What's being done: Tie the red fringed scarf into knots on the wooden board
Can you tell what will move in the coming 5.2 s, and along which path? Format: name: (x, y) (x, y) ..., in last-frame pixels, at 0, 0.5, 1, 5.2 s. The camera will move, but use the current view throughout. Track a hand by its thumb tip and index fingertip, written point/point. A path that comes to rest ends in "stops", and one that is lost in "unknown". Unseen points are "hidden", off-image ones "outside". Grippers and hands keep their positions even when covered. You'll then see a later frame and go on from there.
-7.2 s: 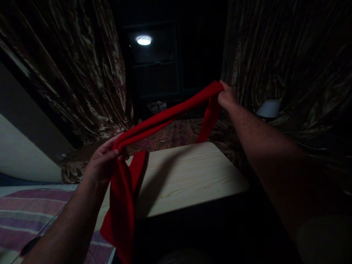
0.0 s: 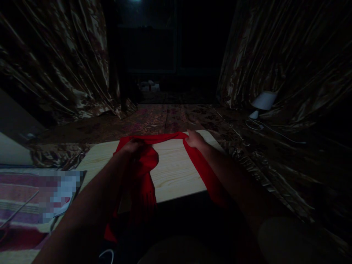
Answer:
red fringed scarf: (157, 139) (156, 140) (160, 139) (175, 166)
right hand: (184, 138)/(183, 133) (155, 200)/(154, 200) (212, 183)/(221, 178) (181, 152)/(174, 146)

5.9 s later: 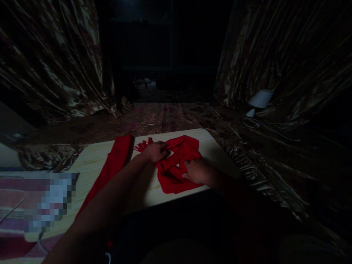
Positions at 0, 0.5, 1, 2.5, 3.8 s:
red fringed scarf: (179, 160) (171, 160) (172, 164) (169, 149) (171, 146)
left hand: (168, 152)/(168, 145) (169, 152)/(159, 147) (164, 153)/(156, 148) (147, 147)/(150, 145) (161, 155)/(162, 155)
right hand: (182, 175)/(183, 165) (176, 151)/(178, 148) unknown

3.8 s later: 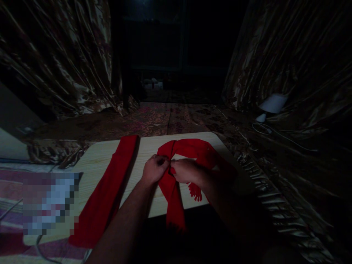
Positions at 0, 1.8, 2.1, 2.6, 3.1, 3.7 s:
red fringed scarf: (179, 150) (173, 157) (175, 157) (169, 160) (163, 155) (164, 154)
folded red scarf: (108, 188) (108, 188) (108, 188) (108, 188) (102, 177) (93, 171)
left hand: (167, 160)/(168, 159) (162, 155)/(158, 155) (161, 155)/(157, 155) (152, 154)/(152, 150) (138, 149)/(136, 143) (126, 148)/(121, 141)
right hand: (174, 173)/(171, 168) (175, 152)/(176, 142) (184, 139)/(189, 134) (181, 196)/(167, 191) (163, 169)/(158, 165) (160, 178)/(153, 170)

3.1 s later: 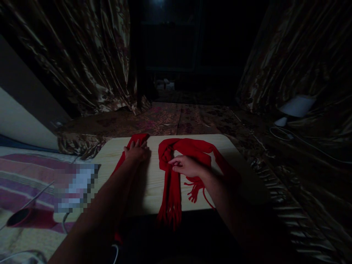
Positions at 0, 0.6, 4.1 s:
red fringed scarf: (173, 154) (174, 153) (180, 169)
folded red scarf: (117, 170) (109, 164) (107, 179)
left hand: (149, 147)/(147, 141) (138, 145)/(134, 138) (174, 139)/(174, 142)
right hand: (172, 168)/(168, 163) (169, 176)/(163, 168) (199, 159)/(197, 156)

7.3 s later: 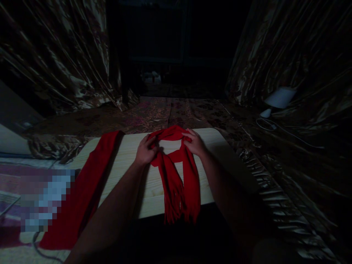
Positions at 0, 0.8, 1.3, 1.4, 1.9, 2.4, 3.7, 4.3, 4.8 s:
left hand: (158, 147)/(155, 137) (157, 145)/(156, 137) (141, 141)/(130, 132) (142, 140)/(133, 132) (151, 144)/(151, 139) (152, 143)/(153, 138) (153, 144)/(154, 138) (156, 144)/(155, 138) (154, 160)/(152, 146)
right hand: (186, 141)/(181, 135) (186, 148)/(186, 145) (194, 139)/(191, 138) (191, 140)/(189, 136) (184, 145)/(184, 150) (187, 139)/(187, 134) (182, 134)/(183, 133) (184, 154)/(184, 141) (196, 142)/(194, 141)

